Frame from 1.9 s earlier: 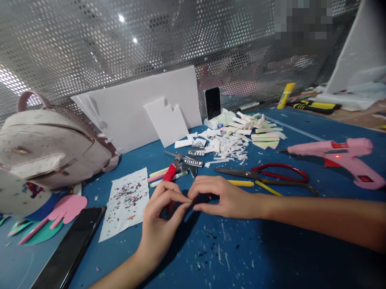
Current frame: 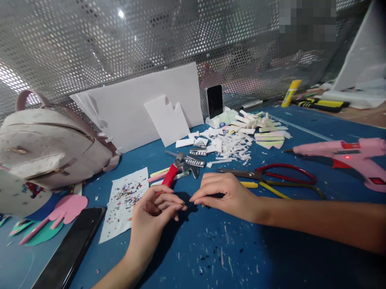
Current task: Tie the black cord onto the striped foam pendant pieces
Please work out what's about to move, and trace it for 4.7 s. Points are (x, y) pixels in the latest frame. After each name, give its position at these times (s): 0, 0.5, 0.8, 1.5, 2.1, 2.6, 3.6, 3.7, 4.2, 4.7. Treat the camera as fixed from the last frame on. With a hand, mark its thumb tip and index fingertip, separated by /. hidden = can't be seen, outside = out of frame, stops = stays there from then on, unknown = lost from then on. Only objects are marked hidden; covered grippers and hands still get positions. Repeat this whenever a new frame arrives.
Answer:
thin black cord: (188, 203) (191, 210) (191, 209) (191, 209) (192, 211) (191, 210) (189, 209) (190, 209) (195, 215) (197, 208)
left hand: (182, 200)/(172, 192) (182, 200)/(173, 192) (182, 201)/(175, 193) (184, 202)/(176, 195) (185, 204)/(179, 197) (188, 206)/(185, 199) (183, 207)/(181, 201) (184, 208)/(181, 200) (186, 213)/(180, 198) (183, 210)/(178, 188)
right hand: (195, 202)/(192, 204) (198, 210)/(203, 215) (198, 208)/(205, 213) (198, 208)/(205, 214) (197, 213)/(201, 217) (194, 209)/(197, 210) (195, 211)/(191, 209) (195, 213)/(193, 211) (204, 210)/(205, 215) (205, 206)/(208, 212)

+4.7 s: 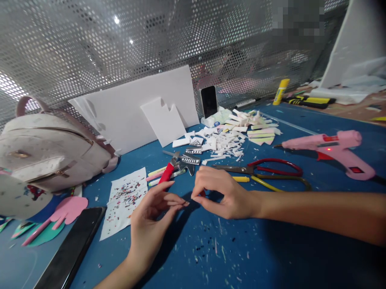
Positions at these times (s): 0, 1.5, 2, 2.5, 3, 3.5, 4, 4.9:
thin black cord: (191, 201) (189, 197) (188, 199) (188, 200) (186, 205) (190, 194) (190, 190) (189, 190)
left hand: (178, 203)/(172, 183) (177, 198)/(169, 184) (177, 199)/(171, 185) (177, 200)/(172, 185) (181, 204)/(180, 194) (185, 212)/(184, 199) (188, 213)/(186, 195) (185, 204)/(181, 190)
right hand: (197, 198)/(200, 203) (196, 195)/(201, 199) (195, 197)/(200, 200) (195, 198)/(199, 203) (193, 205)/(193, 207) (195, 196)/(192, 199) (195, 190)/(190, 192) (190, 188)/(192, 191)

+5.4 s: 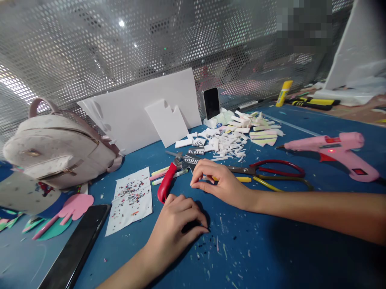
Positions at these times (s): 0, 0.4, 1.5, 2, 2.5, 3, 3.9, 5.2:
thin black cord: (191, 187) (192, 187) (193, 190) (190, 198) (194, 200) stops
left hand: (210, 228)/(208, 229) (205, 221)/(207, 226) (203, 213)/(207, 221) (183, 198)/(173, 184) (183, 197)/(172, 182) (181, 199)/(171, 178) stops
right hand: (192, 184)/(195, 187) (192, 184)/(195, 187) (193, 186)/(197, 189) (195, 194)/(198, 199) (203, 199)/(208, 201) stops

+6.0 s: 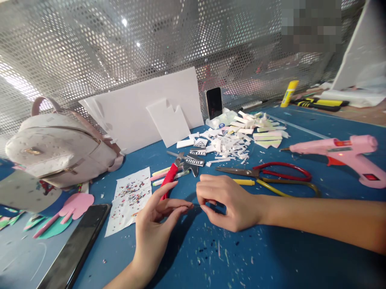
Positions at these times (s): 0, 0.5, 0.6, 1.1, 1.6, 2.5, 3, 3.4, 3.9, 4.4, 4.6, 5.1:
left hand: (182, 204)/(176, 183) (184, 206)/(175, 183) (183, 205)/(174, 182) (182, 204)/(172, 180) (183, 204)/(168, 176) (184, 207)/(169, 175) (184, 206)/(169, 176) (186, 208)/(175, 179) (185, 208)/(177, 180) (187, 208)/(186, 197) (185, 204)/(187, 210) (186, 205)/(187, 211)
right hand: (206, 207)/(210, 210) (204, 208)/(209, 211) (205, 208)/(209, 211) (206, 207)/(210, 210) (206, 207)/(211, 210) (206, 207)/(209, 209) (207, 207)/(211, 209) (206, 209)/(211, 211) (206, 209)/(210, 212) (202, 208)/(206, 212) (201, 207)/(205, 210) (196, 212)/(194, 211)

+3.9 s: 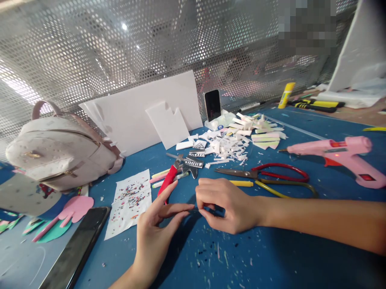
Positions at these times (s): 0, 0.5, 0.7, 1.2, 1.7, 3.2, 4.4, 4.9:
thin black cord: (197, 209) (194, 209) (193, 208) (192, 211) (195, 201) (195, 203) (195, 214) (196, 215)
left hand: (185, 210)/(176, 182) (186, 210)/(185, 199) (184, 206)/(186, 212) (185, 207)/(186, 213) (196, 218)/(192, 220) (208, 270)/(206, 259) (188, 216)/(182, 198) (192, 222)/(186, 203)
right hand: (205, 211)/(209, 214) (201, 210)/(204, 214) (200, 208)/(204, 212) (195, 213)/(192, 213) (196, 200)/(196, 202) (197, 202)/(198, 203) (199, 211)/(198, 213) (198, 213)/(198, 214)

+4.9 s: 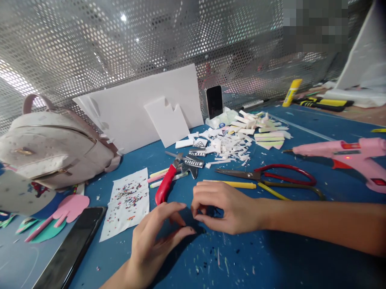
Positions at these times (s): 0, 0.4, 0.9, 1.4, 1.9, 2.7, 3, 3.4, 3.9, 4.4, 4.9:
thin black cord: (195, 220) (197, 220) (197, 220) (195, 225) (195, 228) (195, 226) (195, 226) (196, 226) (196, 226) (196, 226) (194, 230)
left hand: (191, 227)/(186, 208) (190, 227)/(185, 207) (191, 228)/(186, 208) (193, 229)/(188, 209) (196, 233)/(190, 212) (192, 232)/(187, 211) (191, 232)/(187, 211) (191, 230)/(187, 210) (191, 230)/(188, 209) (193, 231)/(188, 211) (203, 238)/(194, 206)
right hand: (198, 217)/(198, 219) (201, 216)/(202, 220) (200, 217)/(201, 220) (198, 224)/(199, 224) (196, 227)/(197, 225) (198, 224)/(199, 223) (199, 224)/(200, 224) (200, 224)/(202, 225) (200, 224)/(202, 226) (200, 225)/(202, 226) (196, 227)/(199, 228)

